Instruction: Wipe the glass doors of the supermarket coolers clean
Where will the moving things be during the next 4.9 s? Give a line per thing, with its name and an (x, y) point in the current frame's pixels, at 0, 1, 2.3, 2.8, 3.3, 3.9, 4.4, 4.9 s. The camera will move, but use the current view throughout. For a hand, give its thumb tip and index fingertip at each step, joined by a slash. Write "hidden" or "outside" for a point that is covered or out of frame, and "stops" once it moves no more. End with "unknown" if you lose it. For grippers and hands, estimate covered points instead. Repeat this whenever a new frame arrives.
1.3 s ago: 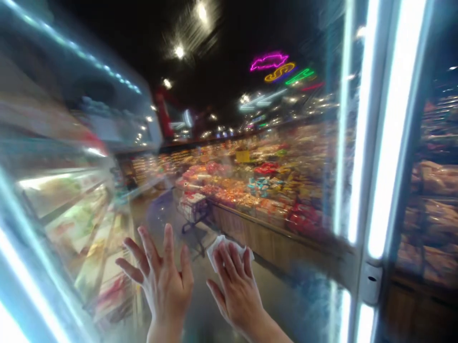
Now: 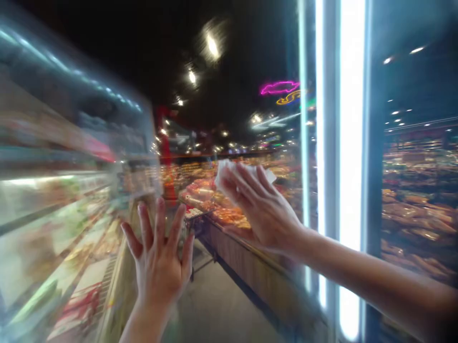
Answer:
white cleaning wipe: (242, 177) (95, 237) (278, 135) (252, 150) (230, 64) (84, 147) (19, 66) (50, 105)
right hand: (220, 238)/(219, 188) (90, 279)/(66, 228) (245, 198)/(259, 147) (232, 192)/(232, 130) (178, 131)/(196, 73) (54, 195)/(43, 134) outside (31, 155)/(20, 95)

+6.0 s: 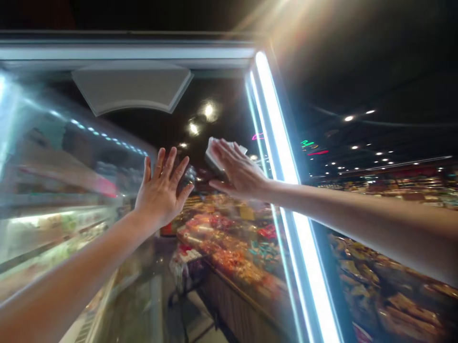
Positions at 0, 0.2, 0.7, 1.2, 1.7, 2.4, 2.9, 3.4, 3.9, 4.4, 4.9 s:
white cleaning wipe: (223, 152) (228, 181) (197, 252) (181, 252) (136, 321) (106, 304) outside (118, 303) (169, 281) (204, 284) (176, 273)
left hand: (190, 186)/(186, 158) (183, 218)/(177, 189) (163, 272)/(162, 241) (151, 295)/(152, 266) (100, 315)/(97, 287) (67, 335)/(68, 303) outside/(61, 314) outside/(54, 318) (74, 337)/(63, 305) (115, 321)/(99, 293) (184, 330)/(168, 289)
right hand: (208, 189)/(208, 147) (200, 210)/(213, 169) (172, 268)/(182, 231) (156, 291)/(168, 258) (99, 341)/(125, 296) outside/(87, 306) outside/(76, 323) outside/(94, 305) (129, 334)/(146, 281) (188, 332)/(194, 272) (172, 329)/(168, 282)

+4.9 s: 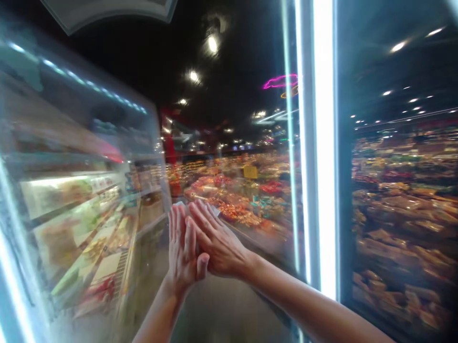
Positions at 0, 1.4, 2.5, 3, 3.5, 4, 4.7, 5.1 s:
white cleaning wipe: (193, 212) (138, 226) (42, 229) (55, 178) (144, 180) (234, 181) (207, 264) (181, 284)
left hand: (205, 250)/(188, 221) (153, 239)/(149, 214) (79, 230)/(51, 206) (101, 208)/(70, 180) (183, 212)/(164, 176) (266, 206)/(263, 164) (218, 262)/(220, 241) (198, 279)/(194, 257)
right hand: (194, 251)/(187, 218) (181, 229)/(180, 198) (137, 222)/(124, 196) (152, 214)/(138, 188) (204, 195)/(197, 165) (266, 183)/(279, 148) (233, 246)/(240, 224) (230, 246)/(238, 226)

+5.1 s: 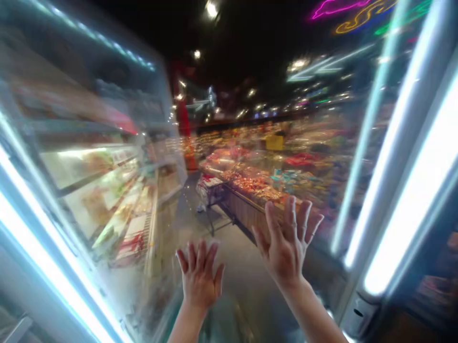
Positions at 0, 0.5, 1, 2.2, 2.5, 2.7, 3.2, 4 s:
white cleaning wipe: (200, 253) (138, 239) (88, 229) (147, 240) (187, 199) (246, 226) (272, 199) (173, 235)
left hand: (218, 249)/(215, 231) (162, 251)/(142, 234) (120, 244)/(93, 230) (172, 243)/(145, 227) (219, 228)/(198, 205) (262, 229)/(263, 207) (299, 235)/(311, 211) (188, 251)/(180, 236)
right hand: (256, 222)/(271, 202) (199, 238)/(201, 224) (194, 240)/(196, 226) (225, 241)/(223, 224) (284, 240)/(297, 222) (300, 247)/(314, 228) (318, 245)/(350, 228) (220, 246)/(227, 231)

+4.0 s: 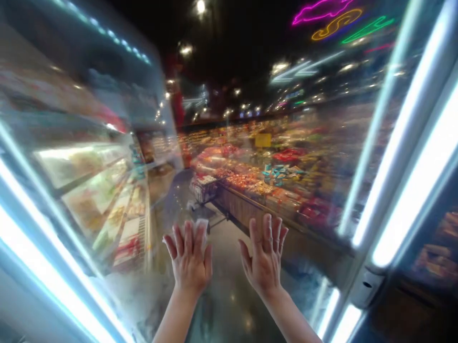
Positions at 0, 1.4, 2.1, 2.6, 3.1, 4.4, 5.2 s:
white cleaning wipe: (192, 233) (145, 262) (270, 231) (294, 239) (221, 238) (188, 298) (266, 331)
left hand: (207, 249)/(202, 233) (170, 276)/(150, 263) (291, 267)/(298, 242) (320, 259)/(328, 230) (241, 261)/(240, 238) (211, 317)/(195, 300) outside/(283, 333)
right hand: (241, 240)/(254, 223) (195, 271)/(189, 259) (297, 254)/(313, 241) (313, 239)/(339, 222) (265, 245)/(286, 229) (242, 306)/(243, 299) (288, 327)/(292, 330)

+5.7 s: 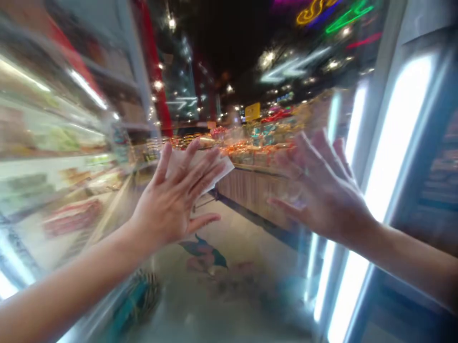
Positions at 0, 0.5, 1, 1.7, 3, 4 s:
white cleaning wipe: (199, 168) (127, 231) (28, 232) (22, 188) (226, 288) (82, 302)
left hand: (222, 236)/(231, 186) (147, 253)/(134, 211) (75, 249)/(37, 218) (67, 210)/(22, 160) (227, 302)/(251, 289) (96, 296)/(74, 283)
right hand: (265, 211)/(270, 176) (186, 247)/(163, 224) (130, 232)/(90, 208) (136, 198)/(103, 163) (273, 284)/(267, 268) (185, 289)/(169, 275)

